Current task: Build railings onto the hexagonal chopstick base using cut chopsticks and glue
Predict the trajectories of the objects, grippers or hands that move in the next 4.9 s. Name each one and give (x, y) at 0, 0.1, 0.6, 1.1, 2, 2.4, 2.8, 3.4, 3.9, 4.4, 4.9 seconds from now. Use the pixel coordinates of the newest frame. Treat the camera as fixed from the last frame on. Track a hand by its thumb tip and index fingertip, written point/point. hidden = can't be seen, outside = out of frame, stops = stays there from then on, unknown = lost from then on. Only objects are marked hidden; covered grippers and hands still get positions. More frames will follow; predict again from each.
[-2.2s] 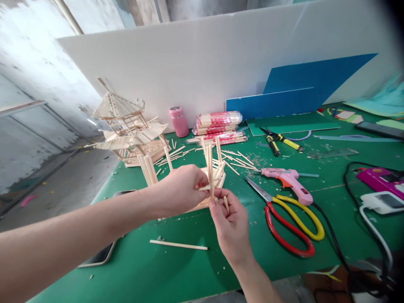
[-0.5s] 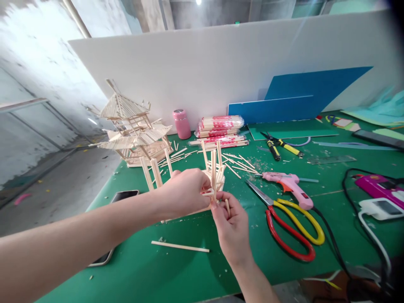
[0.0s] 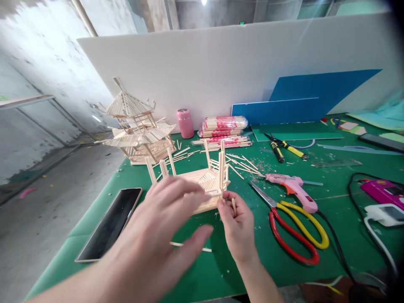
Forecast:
hexagonal chopstick base with posts: (197, 185) (191, 189) (184, 188) (185, 187) (182, 184) (180, 184) (180, 185) (182, 187) (182, 187) (185, 189) (187, 186)
short cut chopstick piece: (234, 205) (234, 204) (230, 195) (224, 190) (212, 178) (205, 180) (207, 179) (210, 184) (216, 187) (220, 194) (227, 195)
left hand: (204, 223)/(213, 204) (202, 255)/(213, 246) (207, 199)/(208, 201) (206, 189)/(211, 188) (199, 184)/(205, 185) (198, 183)/(205, 186) (207, 186)/(208, 187) (210, 186)/(211, 190) (211, 185)/(210, 191) (214, 193)/(213, 194) (211, 190)/(217, 194)
right hand: (220, 199)/(220, 199) (220, 198)/(220, 198) (214, 191)/(215, 188) (239, 183)/(229, 188) (218, 178)/(213, 175) (214, 178)/(203, 174) (217, 180)/(204, 174) (221, 188)/(206, 180) (223, 190)/(221, 183) (223, 197)/(224, 195) (233, 198)/(234, 202)

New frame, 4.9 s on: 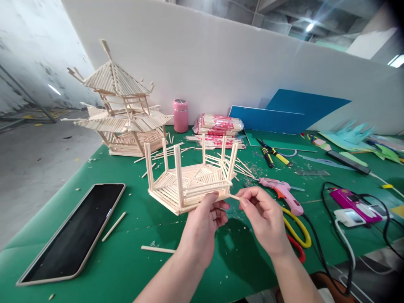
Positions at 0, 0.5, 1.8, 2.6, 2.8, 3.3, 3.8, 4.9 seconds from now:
short cut chopstick piece: (235, 198) (232, 201) (225, 185) (224, 185) (224, 185) (223, 186) (223, 186) (242, 216)
left hand: (219, 192)/(223, 197) (222, 191)/(227, 198) (220, 187)/(226, 193) (218, 187)/(226, 196) (220, 188)/(226, 197) (219, 187)/(226, 197) (219, 188)/(226, 198) (224, 218)/(224, 216)
right hand: (241, 201)/(242, 205) (237, 196)/(237, 198) (230, 186)/(229, 183) (228, 183)/(227, 182) (228, 184)/(228, 182) (227, 183)/(227, 183) (227, 182)/(227, 182) (246, 217)/(242, 216)

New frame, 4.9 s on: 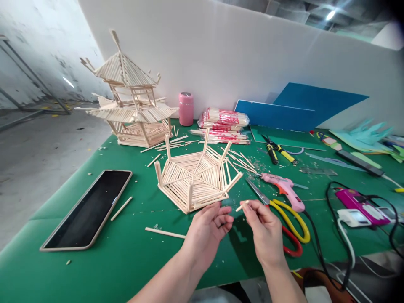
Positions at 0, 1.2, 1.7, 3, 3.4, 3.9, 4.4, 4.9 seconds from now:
short cut chopstick piece: (241, 207) (216, 240) (218, 234) (215, 218) (222, 225) (222, 226) (233, 237) (240, 248)
scissors with red and yellow handles: (281, 217) (274, 211) (290, 211) (255, 248) (252, 255) (251, 256) (258, 273) (264, 279)
left hand: (223, 208)/(223, 206) (230, 244)/(224, 249) (225, 231)/(226, 238) (217, 221)/(222, 226) (222, 229)/(229, 234) (221, 232)/(230, 236) (224, 247)/(242, 249) (230, 256)/(248, 267)
right hand: (244, 208)/(241, 207) (287, 220)/(284, 211) (296, 217)/(289, 210) (252, 273)/(258, 257) (247, 284)/(253, 259) (249, 286)/(248, 252) outside/(255, 287) (258, 302)/(257, 282)

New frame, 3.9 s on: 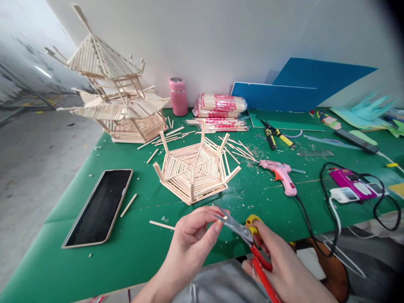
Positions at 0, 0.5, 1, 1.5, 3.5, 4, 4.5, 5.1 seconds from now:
short cut chopstick piece: (223, 219) (234, 228) (241, 237) (239, 235) (235, 243) (233, 233) (232, 230) (232, 234)
scissors with red and yellow handles: (250, 239) (256, 253) (260, 257) (260, 256) (255, 259) (253, 251) stops
left hand: (223, 224)/(230, 227) (226, 236)/(242, 238) (232, 244)/(247, 253) (232, 242)/(239, 257) (234, 249)/(239, 265) (229, 241)/(233, 256) stops
right hand: (249, 261)/(247, 234) (258, 275)/(254, 262) (256, 273)/(256, 257) (260, 274)/(254, 258) (260, 292)/(246, 261) (252, 268)/(248, 246) (252, 272)/(246, 245) (253, 279)/(241, 246)

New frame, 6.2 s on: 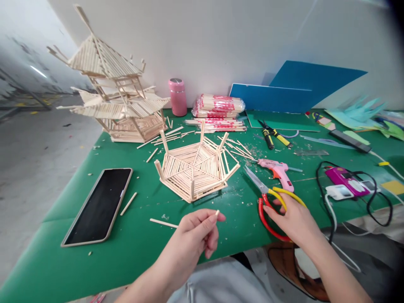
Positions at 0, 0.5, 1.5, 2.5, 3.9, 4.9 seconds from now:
hexagonal chopstick base with posts: (194, 170) (194, 170) (194, 170) (194, 170) (188, 158) (184, 155)
short cut chopstick piece: (217, 214) (218, 240) (221, 229) (212, 212) (155, 159) (196, 158)
left hand: (219, 214)/(224, 221) (219, 237)/(224, 254) (227, 227)/(222, 241) (211, 217)/(214, 219) (158, 165)/(162, 164) (198, 159)/(198, 166)
right hand: (268, 204)/(274, 194) (223, 238)/(215, 238) (224, 228)/(221, 230) (234, 189)/(230, 183) (212, 172)/(211, 164) (205, 171)/(203, 162)

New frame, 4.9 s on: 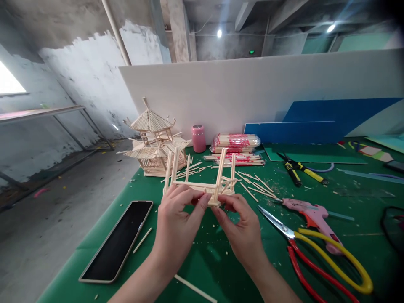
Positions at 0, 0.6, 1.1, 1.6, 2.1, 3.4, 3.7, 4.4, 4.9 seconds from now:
hexagonal chopstick base with posts: (199, 190) (200, 189) (198, 191) (195, 191) (196, 190) (196, 192) (196, 194) (195, 198) (195, 198)
short cut chopstick piece: (207, 195) (203, 198) (202, 199) (199, 198) (199, 198) hidden hidden hidden hidden
left hand: (208, 196)/(208, 203) (204, 198)/(203, 199) (201, 199)/(202, 198) (196, 200)/(197, 199) (197, 200)/(198, 200) (201, 203)/(202, 205) (200, 208)/(202, 209) (198, 216)/(201, 218) (200, 215)/(202, 218)
right hand: (217, 209)/(216, 199) (212, 213)/(210, 202) (210, 214)/(209, 203) (206, 215)/(206, 204) (205, 215)/(205, 204) (209, 216)/(206, 206) (209, 222)/(206, 211) (207, 231)/(207, 221) (208, 230)/(207, 219)

